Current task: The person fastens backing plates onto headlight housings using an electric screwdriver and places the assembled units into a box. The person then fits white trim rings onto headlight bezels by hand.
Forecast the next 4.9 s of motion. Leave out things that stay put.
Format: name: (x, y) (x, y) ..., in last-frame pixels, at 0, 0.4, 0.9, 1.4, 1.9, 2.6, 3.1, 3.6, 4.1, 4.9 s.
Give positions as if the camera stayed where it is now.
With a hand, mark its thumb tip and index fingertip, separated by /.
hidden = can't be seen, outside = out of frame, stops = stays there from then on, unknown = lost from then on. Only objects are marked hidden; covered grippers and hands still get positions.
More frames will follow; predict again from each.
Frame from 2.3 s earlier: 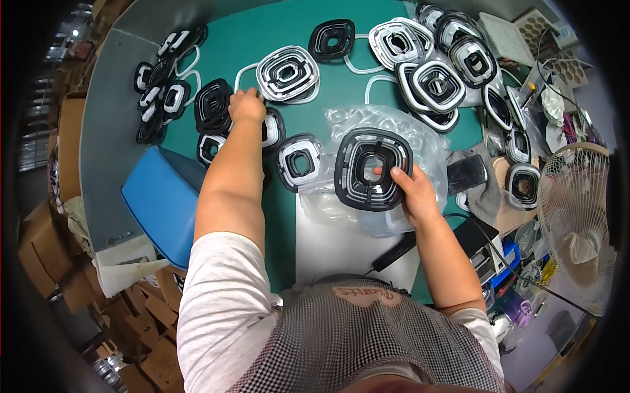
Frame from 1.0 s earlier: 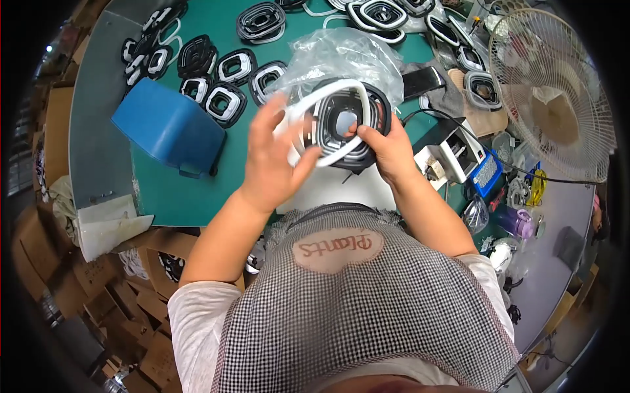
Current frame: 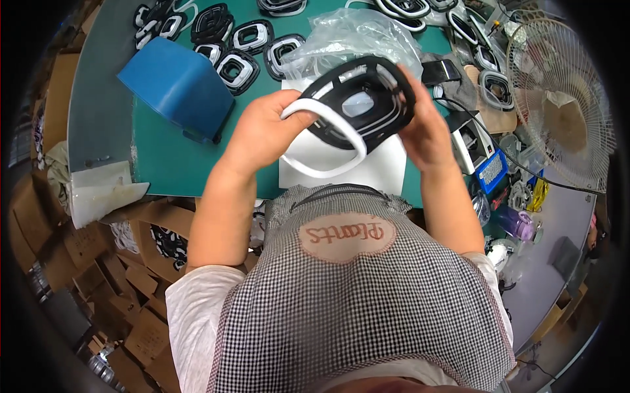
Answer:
black headlight bezel: (358, 103) (356, 111) (356, 119) (358, 124) (355, 131) (344, 105) (343, 93) outside (436, 1) (436, 1)
white trim ring: (322, 139) (324, 130) (349, 131) (354, 129) (354, 134) (344, 106) (343, 94) outside (436, 1) (436, 1)
black headlight bezel: (282, 3) (282, 3) (282, 3) (282, 3) (282, 3) (282, 3) (282, 3) (282, 3) outside (369, 20)
left hand: (313, 113)/(313, 107) (311, 101)/(308, 86) (317, 88)/(310, 95) (324, 92)/(307, 96) (329, 96)/(330, 90) (314, 115)/(318, 118) (313, 106)/(317, 105) (284, 81)/(290, 80) (289, 17)/(278, 4) (348, 24)/(343, 8)
right hand: (419, 100)/(395, 70) (392, 98)/(365, 84) (423, 138)/(361, 87) (384, 129)/(368, 91) (389, 111)/(366, 106) (384, 115)/(372, 103) (370, 117)/(365, 108) (428, 8)/(428, 12) (360, 37)/(358, 34) (378, 18)/(379, 13)

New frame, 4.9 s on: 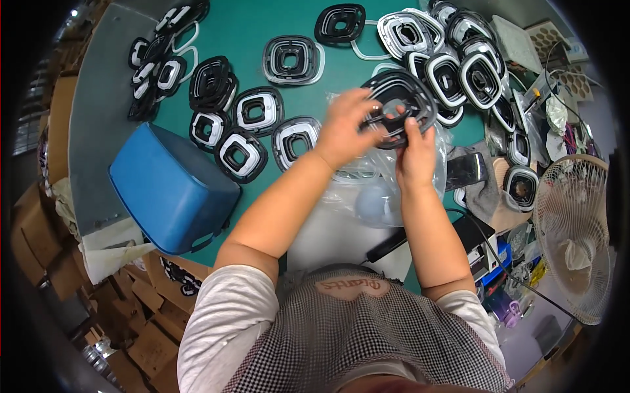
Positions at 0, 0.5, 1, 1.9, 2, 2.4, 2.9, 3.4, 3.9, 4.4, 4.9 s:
black headlight bezel: (397, 108) (410, 123) (424, 139) (418, 342) (414, 357) (414, 379) (425, 322) (416, 329) (409, 325) (404, 337) (399, 326)
white trim ring: (299, 62) (299, 60) (309, 56) (368, 254) (383, 268) (382, 278) (370, 250) (375, 270) (374, 270) (370, 284) (363, 273)
left hand: (371, 121)/(367, 98) (315, 81)/(312, 59) (283, 60)/(287, 62) (303, 283)/(317, 272) (319, 290)/(330, 279) (322, 287)/(329, 276) (330, 270)/(326, 260) (346, 250)/(359, 217) (340, 243)/(344, 217) (349, 262)/(354, 240) (345, 245)/(340, 224)
right hand: (410, 118)/(411, 105) (427, 131)/(424, 119) (443, 144)/(438, 130) (457, 281)/(433, 229) (452, 297)/(430, 235) (438, 308)/(418, 247) (400, 269)/(409, 234) (401, 288)/(408, 253) (402, 292)/(402, 270) (387, 293)/(388, 273) (395, 285)/(399, 263)

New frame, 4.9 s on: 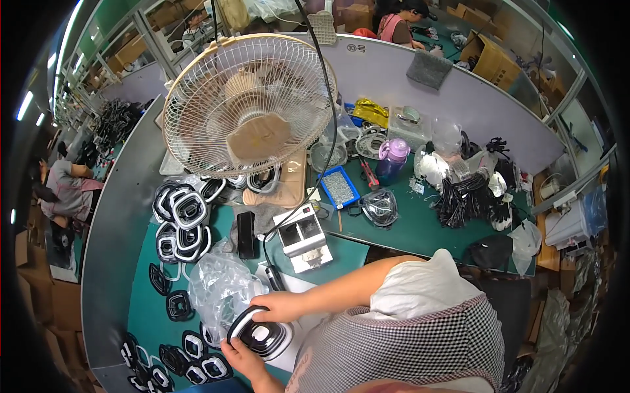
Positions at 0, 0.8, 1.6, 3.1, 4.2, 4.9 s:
black headlight bezel: (260, 333) (279, 338) (283, 331) (270, 324) (192, 209) (192, 209)
white trim ring: (262, 335) (281, 340) (285, 333) (272, 325) (192, 208) (192, 208)
white trim ring: (192, 272) (192, 272) (192, 272) (192, 272) (198, 267) (208, 341)
left hand: (233, 340)/(232, 337) (259, 333)/(254, 335) (257, 331)/(251, 325) (228, 344)/(222, 341) (203, 323)/(204, 322) (194, 341)/(195, 340)
right hand: (255, 322)/(251, 314) (260, 330)/(259, 322) (267, 330)/(262, 321) (250, 317)/(245, 305) (199, 284)/(201, 276) (184, 310)/(178, 303)

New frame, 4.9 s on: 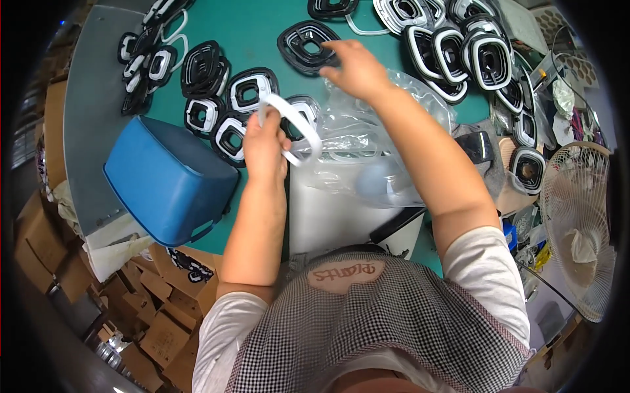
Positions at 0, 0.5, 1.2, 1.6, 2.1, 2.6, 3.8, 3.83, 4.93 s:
black headlight bezel: (310, 47) (324, 76) (358, 240) (358, 240) (364, 241) (365, 232) (362, 222) (361, 222) (356, 255)
white trim ring: (290, 130) (298, 171) (323, 309) (334, 276) (335, 302) (352, 251) (363, 272) (363, 271) (356, 302)
left hand: (277, 110)/(279, 108) (282, 138)/(278, 124) (339, 252)/(335, 233) (305, 252)/(305, 234) (303, 287)/(299, 269) (299, 247)/(314, 242) (313, 258)/(324, 259) (313, 257)/(324, 258) (329, 257)/(331, 247)
right hand: (322, 66)/(327, 48) (359, 101)/(348, 92) (381, 241)/(372, 214) (393, 261)/(379, 230) (408, 261)/(390, 230) (412, 268)/(395, 228) (407, 269)/(397, 233) (406, 269)/(396, 233) (384, 274)/(385, 246)

